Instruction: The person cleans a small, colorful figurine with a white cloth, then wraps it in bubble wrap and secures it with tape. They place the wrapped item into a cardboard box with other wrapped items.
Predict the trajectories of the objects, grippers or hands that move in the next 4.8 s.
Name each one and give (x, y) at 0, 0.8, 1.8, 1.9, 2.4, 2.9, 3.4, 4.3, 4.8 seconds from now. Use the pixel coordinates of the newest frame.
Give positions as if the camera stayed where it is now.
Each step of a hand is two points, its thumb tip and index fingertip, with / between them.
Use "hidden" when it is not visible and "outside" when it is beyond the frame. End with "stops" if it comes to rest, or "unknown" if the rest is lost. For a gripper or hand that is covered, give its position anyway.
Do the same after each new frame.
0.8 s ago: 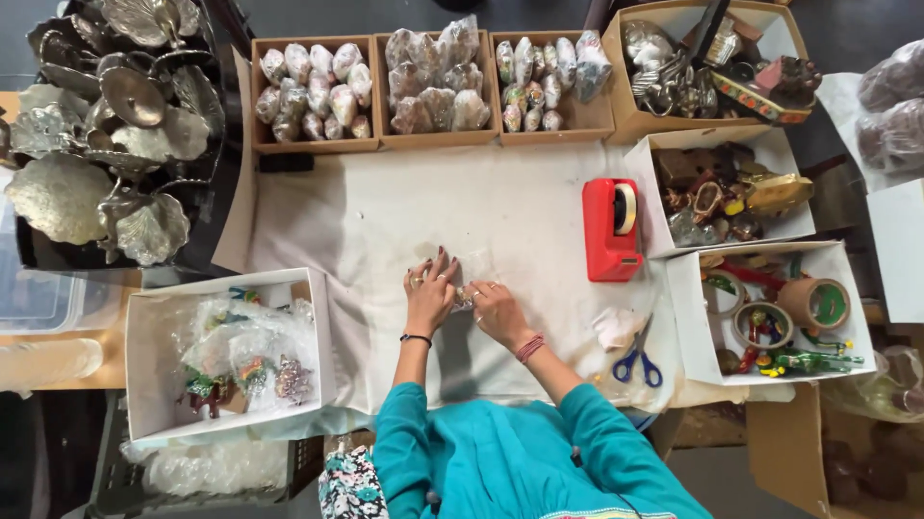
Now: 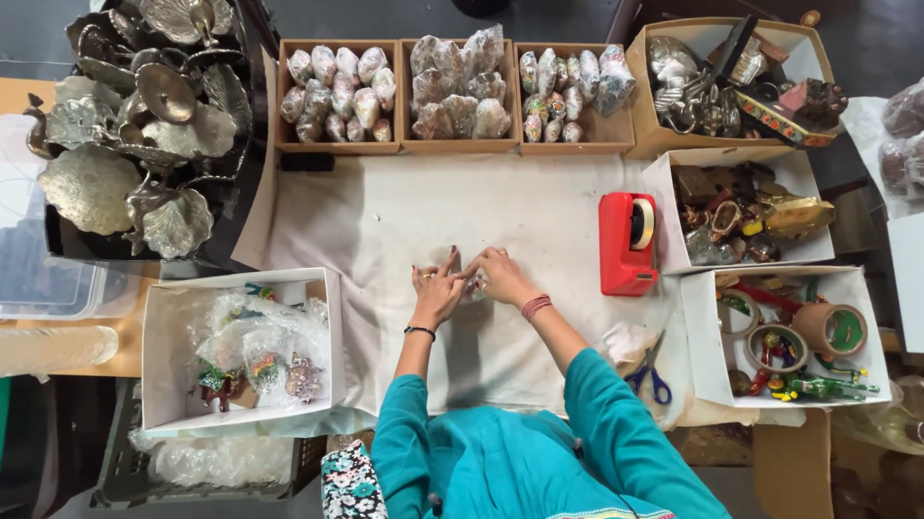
small colorful figurine in bubble wrap: (471, 287) (473, 295) (470, 310) (474, 310) (482, 309) (502, 323) (507, 327) (507, 324) (496, 321)
left hand: (461, 280)/(472, 275) (449, 318)/(426, 313) (407, 311)/(431, 288) (448, 311)/(463, 292) (484, 319)/(492, 303) (496, 327)/(509, 314) (502, 335)/(514, 316) (506, 337)/(511, 317) (492, 323)/(502, 310)
right hand: (480, 283)/(469, 272) (482, 290)/(485, 281) (495, 319)/(490, 313) (500, 317)/(495, 311) (501, 329)/(502, 322) (525, 311)/(516, 301) (522, 321)/(517, 309) (518, 317)/(514, 309) (508, 330)/(506, 318)

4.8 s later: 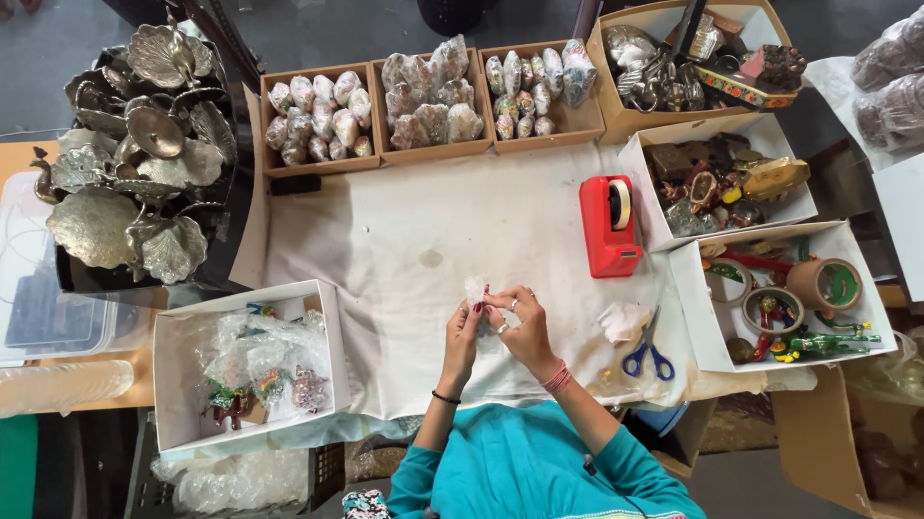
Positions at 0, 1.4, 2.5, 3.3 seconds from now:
left hand: (477, 308)/(487, 296) (466, 312)/(468, 289) (468, 308)/(458, 283) (454, 291)/(461, 274)
right hand: (490, 310)/(486, 298) (482, 310)/(473, 300) (480, 315)/(468, 301) (513, 297)/(516, 284)

